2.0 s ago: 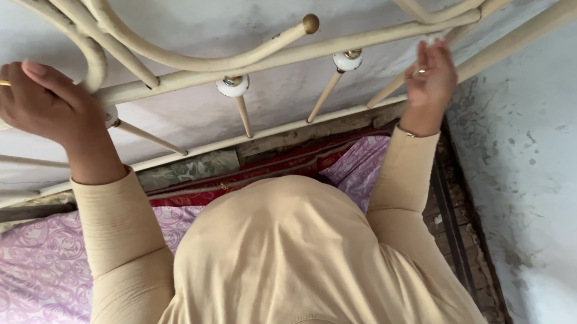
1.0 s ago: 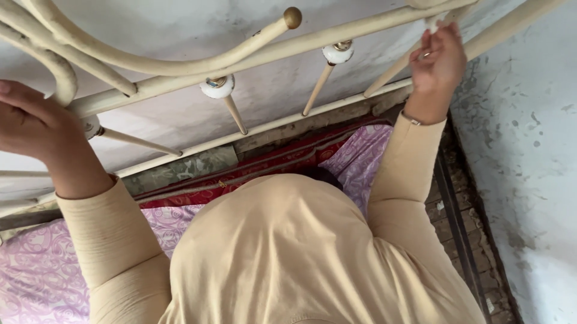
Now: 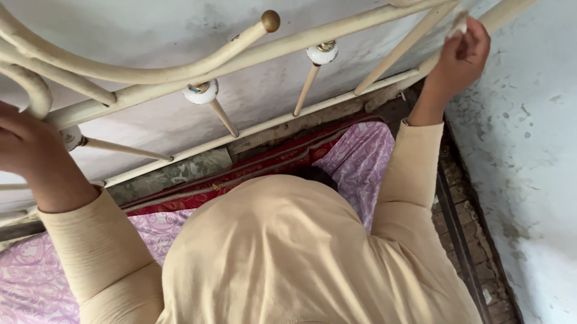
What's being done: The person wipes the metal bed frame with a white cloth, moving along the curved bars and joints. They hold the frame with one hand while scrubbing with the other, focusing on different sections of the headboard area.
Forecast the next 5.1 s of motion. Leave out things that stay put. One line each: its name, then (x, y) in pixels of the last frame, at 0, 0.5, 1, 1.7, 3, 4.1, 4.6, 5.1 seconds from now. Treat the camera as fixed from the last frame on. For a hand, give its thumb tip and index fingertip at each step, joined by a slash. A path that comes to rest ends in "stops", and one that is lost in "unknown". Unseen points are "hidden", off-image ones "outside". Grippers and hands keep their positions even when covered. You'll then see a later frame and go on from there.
small white cloth: (458, 24) (443, 11) (369, 43) (333, 60) (336, 26) hidden (338, 56) (357, 51)
right hand: (463, 35)/(469, 23) (434, 22)/(437, 24) (369, 48)/(373, 41) (332, 66)/(349, 57) (342, 35)/(351, 21) (341, 47)/(356, 32) (340, 64)/(363, 47) (362, 63)/(369, 52)

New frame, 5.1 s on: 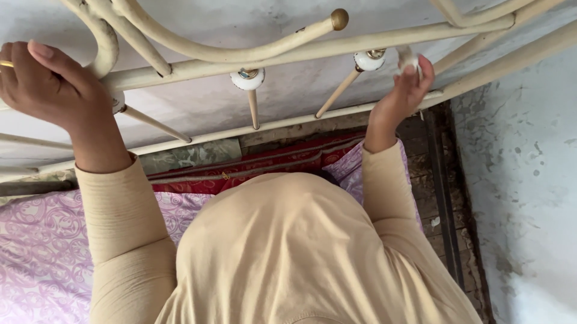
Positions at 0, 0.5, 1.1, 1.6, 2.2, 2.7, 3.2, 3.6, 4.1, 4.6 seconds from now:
small white cloth: (407, 59) (381, 72) (360, 86) (372, 72) (374, 63) (375, 59) (381, 59) (415, 65) (383, 57) (304, 74)
left hand: (26, 51)/(52, 76) (27, 51)/(54, 77) (28, 52)/(55, 76) (26, 51)/(53, 73) (30, 51)/(58, 69) (31, 51)/(58, 71) (32, 52)/(58, 71) (33, 51)/(60, 75) (36, 47)/(62, 68) (39, 49)/(64, 65)
right hand: (411, 70)/(417, 62) (383, 79)/(386, 70) (368, 92)/(376, 90) (365, 75)/(374, 72) (367, 56)/(376, 67) (364, 48)/(388, 62) (370, 51)/(386, 59) (407, 57)/(420, 62) (376, 45)/(386, 57) (291, 64)/(303, 67)

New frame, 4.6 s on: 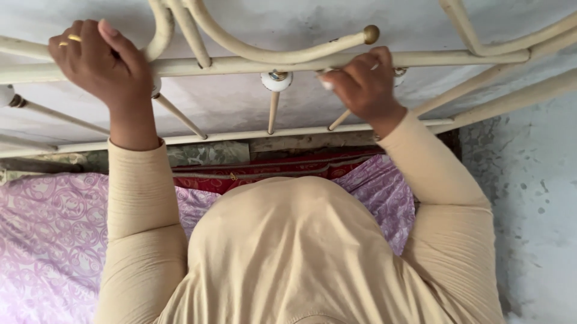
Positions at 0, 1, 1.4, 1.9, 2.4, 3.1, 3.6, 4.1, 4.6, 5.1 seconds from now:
small white cloth: (327, 83) (403, 86) (406, 115) (441, 77) (376, 69) (401, 72) (344, 65) (322, 73) (314, 79) (298, 73)
left hand: (99, 30)/(114, 48) (97, 34)/(110, 49) (87, 34)/(105, 61) (93, 31)/(109, 55) (99, 30)/(113, 52) (99, 31)/(115, 53) (99, 31)/(115, 51) (100, 30)/(114, 56) (101, 30)/(115, 54) (103, 31)/(119, 55)
right hand: (316, 73)/(327, 76) (393, 79)/(410, 88) (408, 115)/(419, 119) (440, 79)/(446, 71) (374, 76)/(388, 55) (398, 81)/(408, 62) (344, 66)/(362, 52) (322, 75)/(326, 74) (315, 79)/(311, 77) (289, 77)/(289, 80)

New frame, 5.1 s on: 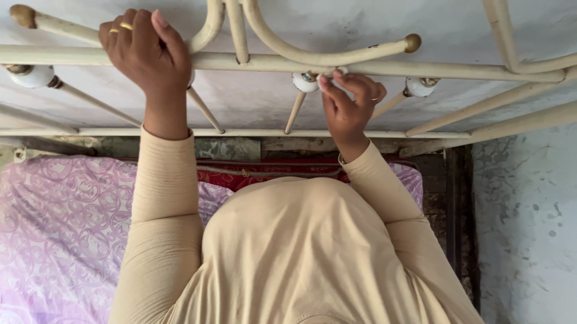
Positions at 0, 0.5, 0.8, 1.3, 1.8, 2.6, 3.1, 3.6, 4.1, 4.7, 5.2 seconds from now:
small white cloth: (330, 74) (384, 72) (432, 73) (484, 72) (436, 57) (360, 67) (412, 79) (478, 75) (421, 77) (453, 61) (442, 82)
left hand: (151, 18)/(160, 42) (145, 18)/(154, 41) (143, 18)/(152, 46) (141, 17)/(149, 42) (143, 16)/(149, 39) (146, 15)/(155, 38) (144, 15)/(153, 41) (144, 15)/(152, 41) (139, 14)/(149, 39) (137, 15)/(147, 39) (132, 14)/(140, 40)
right hand: (320, 77)/(321, 80) (381, 78)/(378, 82) (428, 77)/(420, 89) (486, 74)/(485, 57) (442, 62)/(429, 57) (361, 70)/(361, 48) (422, 80)/(418, 64) (477, 84)/(488, 64) (417, 91)/(426, 76) (452, 84)/(455, 76) (447, 86)/(451, 82)

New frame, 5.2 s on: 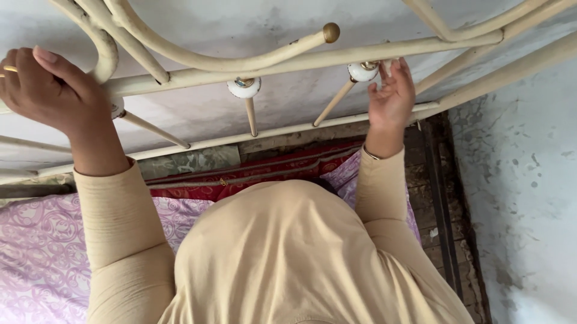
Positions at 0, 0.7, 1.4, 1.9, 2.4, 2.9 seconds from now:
small white cloth: (388, 62) (397, 65) (386, 71) (298, 73) (321, 74) (319, 64)
left hand: (29, 56)/(53, 80) (29, 60)/(56, 83) (38, 62)/(58, 77) (57, 57)/(77, 81) (68, 49)/(82, 63) (50, 46)/(74, 69)
right hand: (393, 66)/(397, 61) (396, 68)/(403, 73) (391, 85)/(396, 76) (305, 80)/(298, 81) (327, 75)/(325, 86) (323, 70)/(324, 78)

